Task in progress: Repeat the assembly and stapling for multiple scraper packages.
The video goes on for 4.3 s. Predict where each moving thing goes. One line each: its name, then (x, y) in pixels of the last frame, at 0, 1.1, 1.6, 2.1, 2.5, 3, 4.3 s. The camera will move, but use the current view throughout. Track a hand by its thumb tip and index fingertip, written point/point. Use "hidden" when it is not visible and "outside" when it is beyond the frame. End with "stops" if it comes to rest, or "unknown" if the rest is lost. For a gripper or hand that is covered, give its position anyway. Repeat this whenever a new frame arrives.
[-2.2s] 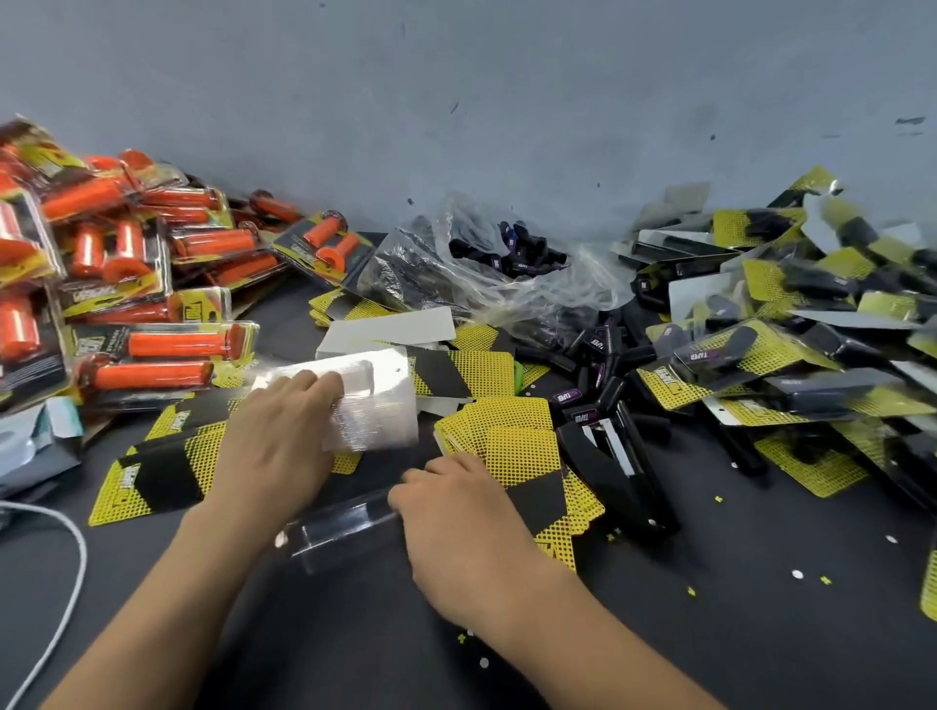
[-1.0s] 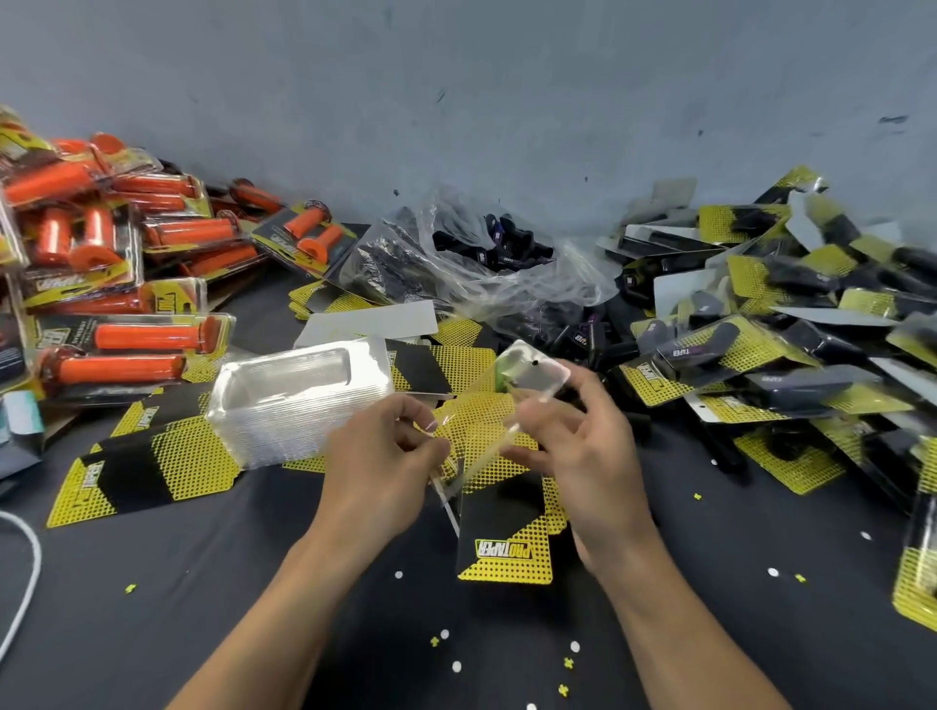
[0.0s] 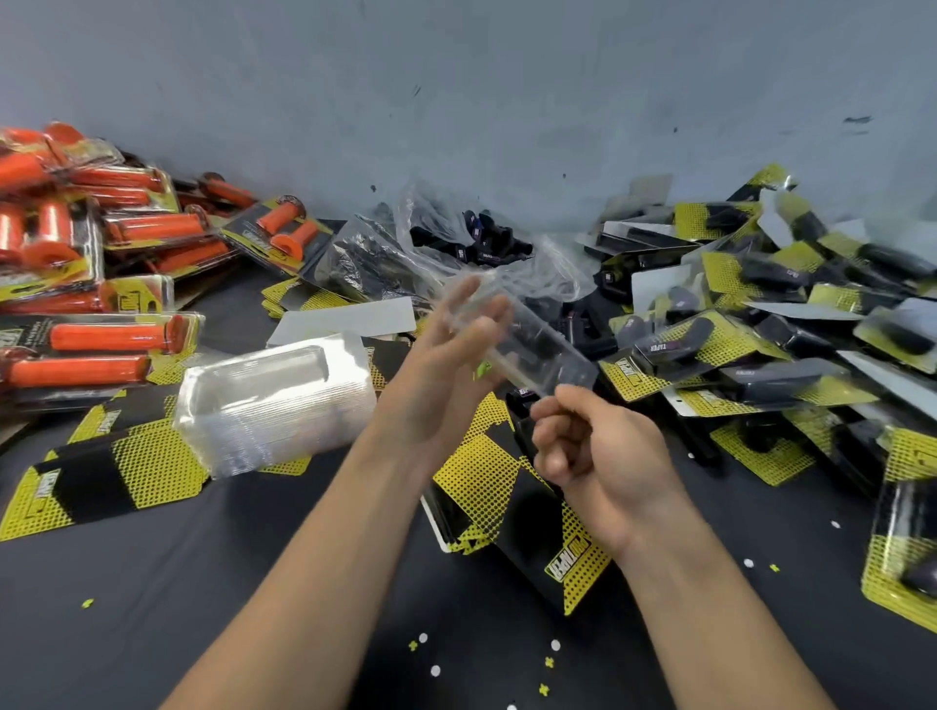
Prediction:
clear plastic blister shell: (520, 340) (482, 392) (461, 397) (504, 403) (507, 397) (516, 379) (466, 369)
black angled scraper part: hidden (578, 355) (573, 403) (558, 386) (498, 430) (502, 429) (447, 355)
yellow and black backing card: (527, 520) (527, 520) (527, 520) (527, 520) (527, 520) (527, 520) (530, 501)
left hand: (514, 336)/(491, 283) (422, 319)/(487, 355) (422, 325)/(493, 357) (492, 333)/(523, 385) (509, 344)/(541, 394) (506, 437)/(542, 373) (457, 370)/(458, 330)
right hand: (556, 388)/(534, 419) (587, 346)/(588, 309) (588, 354)/(574, 380) (560, 407)/(546, 373) (518, 425)/(497, 386) (521, 412)/(517, 375) (539, 484)/(534, 494)

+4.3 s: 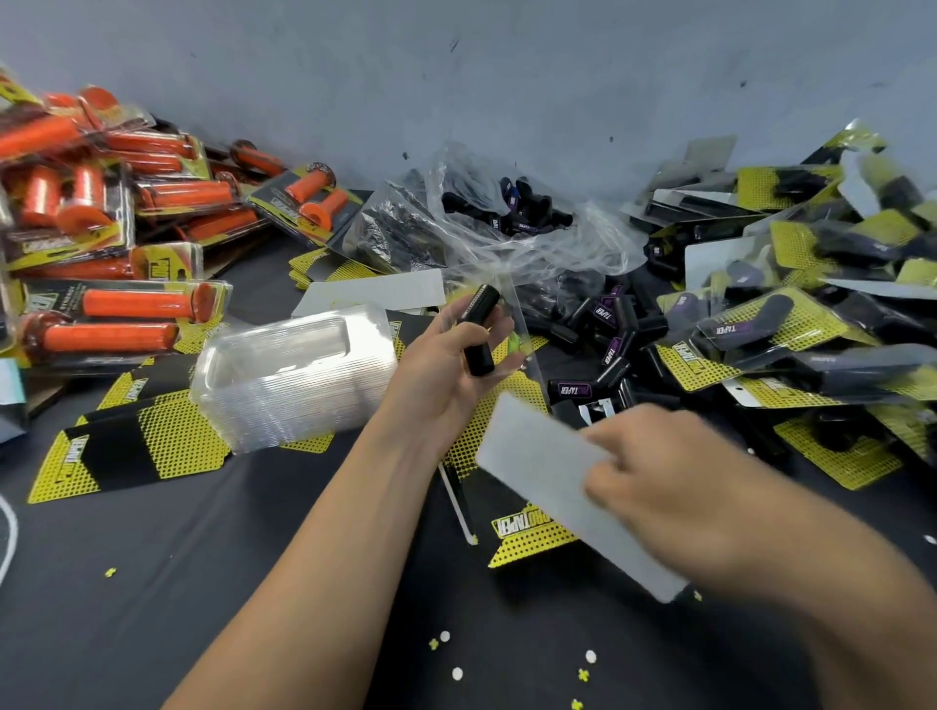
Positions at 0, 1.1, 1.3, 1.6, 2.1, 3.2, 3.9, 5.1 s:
clear plastic blister shell: (498, 344) (496, 333) (502, 335) (497, 322) (521, 325) (554, 322) (560, 313) hidden
black angled scraper part: (477, 328) (480, 328) (478, 314) (479, 310) (509, 318) (554, 328) (564, 322) hidden
yellow and black backing card: (574, 495) (569, 405) (520, 448) (532, 425) (527, 459) (582, 444) (580, 435) (535, 368)
left hand: (488, 344)/(490, 300) (485, 337)/(484, 296) (487, 344)/(485, 302) (482, 336)/(478, 299) (508, 345)/(508, 303) (514, 361)/(518, 337) (553, 420)/(539, 295) (503, 324)/(504, 306)
right hand: (578, 473)/(572, 484) (582, 401)/(560, 401) (530, 428)/(504, 442) (547, 422)/(527, 444) (536, 413)/(536, 402) (590, 377)/(594, 420) (595, 367)/(619, 432) (544, 390)/(555, 434)

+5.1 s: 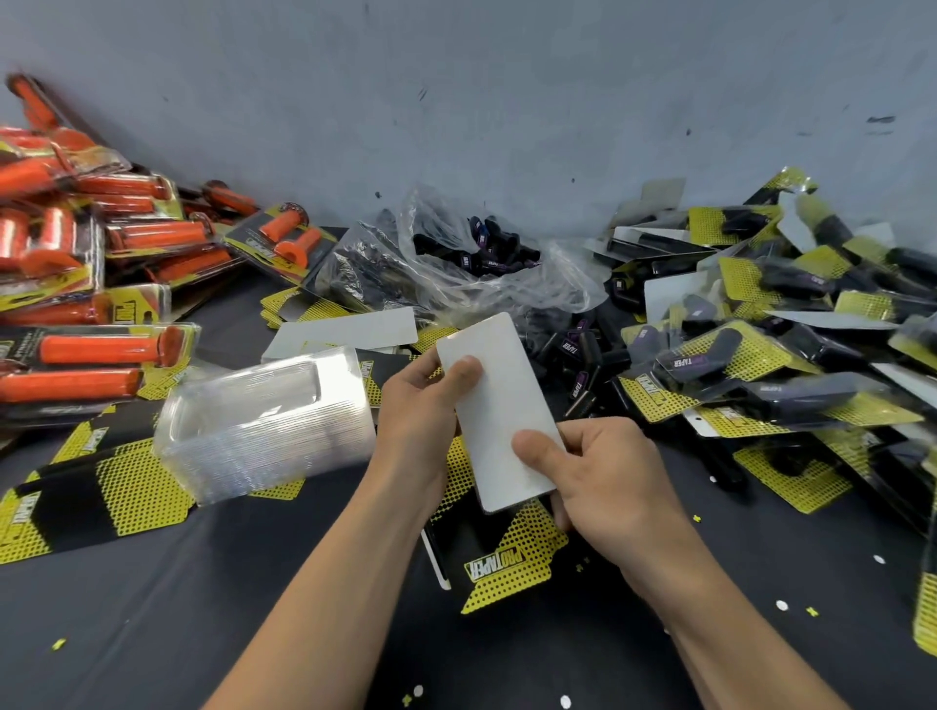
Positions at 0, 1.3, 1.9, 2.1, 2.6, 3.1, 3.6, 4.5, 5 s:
clear plastic blister shell: hidden (490, 401) (515, 394) (526, 383) (481, 378) (471, 370) (470, 362) (462, 363) (463, 349)
black angled scraper part: hidden (491, 401) (512, 379) (524, 371) (479, 368) (468, 361) (467, 352) (457, 351) (455, 342)
yellow and black backing card: (501, 411) (487, 405) (515, 394) (526, 383) (481, 378) (471, 370) (470, 362) (462, 363) (463, 349)
black stapler: hidden hidden hidden hidden (585, 474) (616, 448) (594, 477) (582, 463) (608, 455)
left hand: (473, 363)/(473, 345) (497, 365)/(486, 363) (498, 374)/(508, 359) (505, 368)/(517, 367) (469, 366)/(451, 367) (454, 363)/(459, 359) (447, 353)/(459, 351) (445, 354)/(450, 352) (441, 348)/(452, 341)
right hand: (513, 429)/(525, 472) (501, 449)/(515, 452) (520, 441)/(528, 438) (527, 449)/(530, 423) (541, 515)/(615, 452) (595, 475)/(598, 440) (626, 390)/(532, 451) (565, 489)/(602, 386) (576, 462)/(571, 425)

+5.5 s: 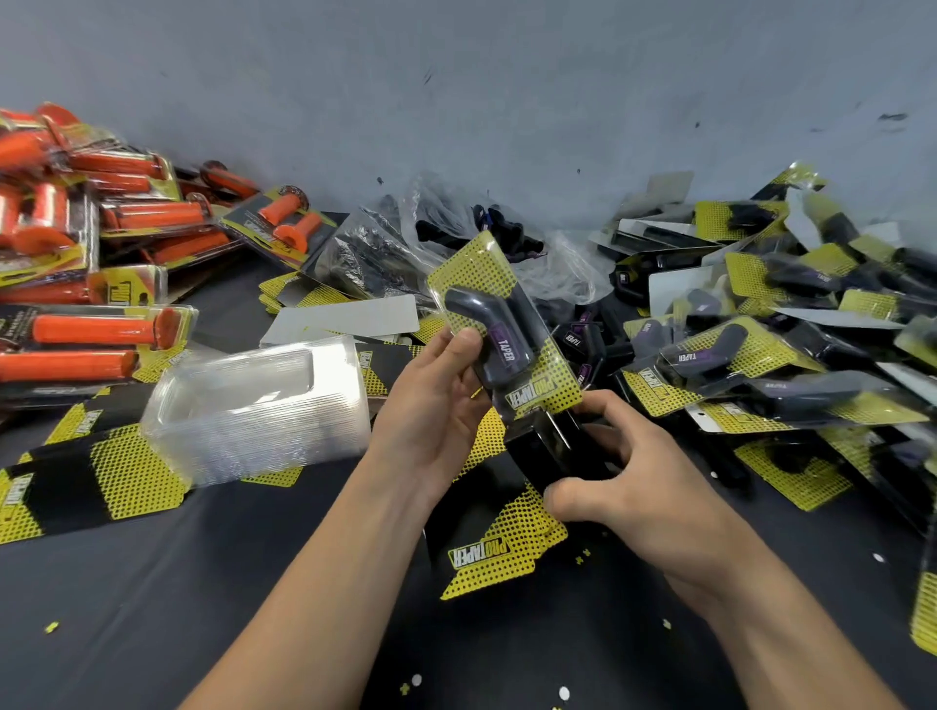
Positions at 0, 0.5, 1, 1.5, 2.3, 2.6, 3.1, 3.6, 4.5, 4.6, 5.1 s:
clear plastic blister shell: (502, 329) (517, 336) (521, 344) (483, 349) (700, 318) hidden hidden hidden hidden hidden hidden
stack of clear blister shells: (256, 410) (256, 410) (256, 410) (256, 410) (256, 410) (256, 410) (256, 410) (299, 398) (266, 405) stops
black angled scraper part: (495, 332) (510, 336) (514, 344) (477, 338) (714, 313) hidden hidden hidden hidden hidden hidden
yellow and black backing card: (502, 329) (517, 336) (521, 344) (483, 349) (700, 318) hidden hidden hidden hidden hidden hidden
black stapler: (559, 454) (564, 457) (561, 454) (563, 475) (613, 497) stops
clear plastic blister shell: hidden hidden hidden hidden hidden hidden hidden hidden (437, 307) (505, 391) (565, 401)
yellow and black backing card: (490, 505) (490, 505) (490, 505) (490, 505) (490, 505) (490, 505) (455, 487) (453, 482) (494, 516) stops
stack of yellow and black cards: (490, 509) (490, 509) (490, 509) (490, 509) (490, 509) (490, 509) (459, 491) (453, 485) (497, 522) stops
left hand: (480, 335)/(486, 315) (497, 344)/(504, 327) (503, 348)/(509, 332) (461, 343)/(466, 337) (472, 339)/(492, 344) (471, 357)/(479, 346) (377, 332)/(411, 295) (250, 351)/(279, 321) (408, 345)/(418, 314) (465, 388)/(484, 364) (537, 403)/(579, 399)
right hand: (547, 500)/(544, 419) (550, 483)/(548, 418) (551, 472)/(554, 431) (561, 494)/(560, 461) (676, 372)/(656, 385) (623, 407)/(615, 408) (480, 496)/(468, 443) (448, 520)/(447, 451) (505, 450)/(520, 368) (532, 425)/(567, 348) (580, 402)/(573, 390)

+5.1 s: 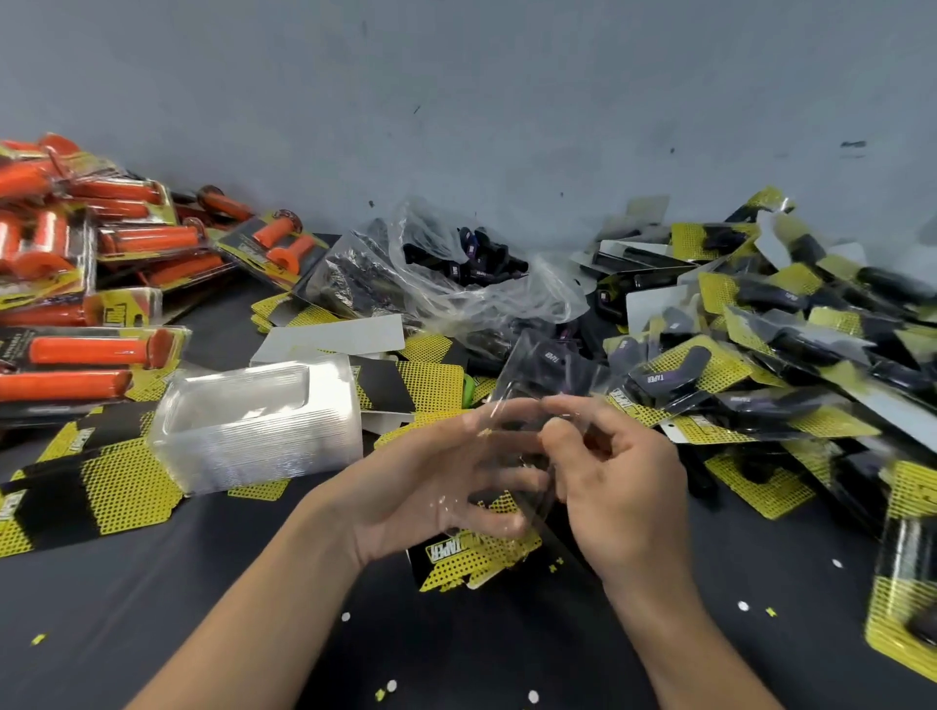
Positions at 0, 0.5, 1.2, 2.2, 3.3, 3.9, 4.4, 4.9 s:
clear plastic blister shell: (534, 417) (472, 395) (475, 394) (481, 399) (508, 400) (499, 397) (564, 397) (502, 388)
black angled scraper part: hidden (521, 417) (609, 356) (556, 407) (514, 424) (498, 421) (547, 408) (475, 385)
left hand: (504, 419)/(550, 415) (437, 364)/(480, 369) (441, 369)/(483, 378) (448, 373)/(495, 384) (501, 458)/(534, 386) (482, 476)/(520, 391) (506, 450)/(515, 372) (478, 407)/(484, 368)
right hand: (549, 418)/(541, 407) (540, 392)/(524, 400) (609, 365)/(596, 324) (561, 422)/(544, 377) (496, 409)/(507, 375) (512, 412)/(563, 370) (575, 402)/(596, 408) (502, 426)/(491, 432)

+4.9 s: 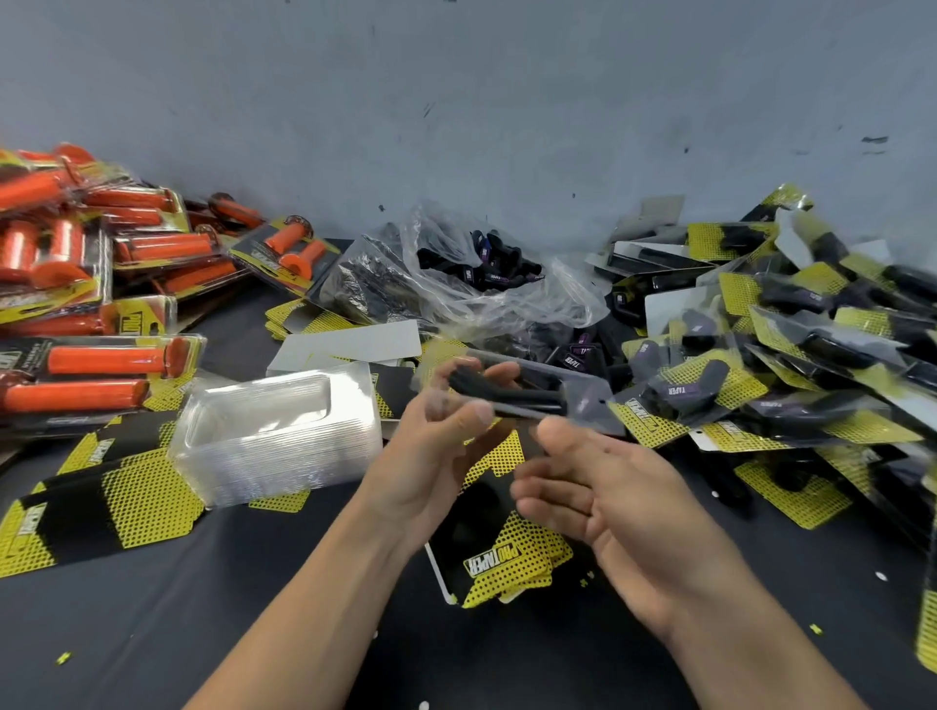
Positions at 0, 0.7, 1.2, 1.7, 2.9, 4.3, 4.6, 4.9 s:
clear plastic blister shell: (530, 395) (489, 389) (490, 390) (483, 371) (519, 372) (484, 358) (507, 352) (505, 363)
black angled scraper part: (505, 392) (465, 377) (465, 379) (461, 375) (486, 360) (467, 358) (495, 358) (487, 370)
yellow and black backing card: (498, 520) (478, 509) (490, 503) (588, 436) (549, 440) (557, 464) (555, 456) (550, 476)
left hand: (508, 416)/(509, 374) (433, 360)/(472, 356) (434, 363)/(472, 356) (427, 361)/(462, 352) (496, 407)/(521, 380) (452, 366)/(498, 358) (478, 393)/(489, 390) (461, 398)/(475, 403)
right hand: (534, 436)/(519, 440) (508, 535)/(480, 529) (531, 555)/(520, 548) (669, 408)/(667, 348) (601, 426)/(606, 419) (566, 453)/(559, 455) (574, 429)/(561, 445) (568, 441)/(551, 458)

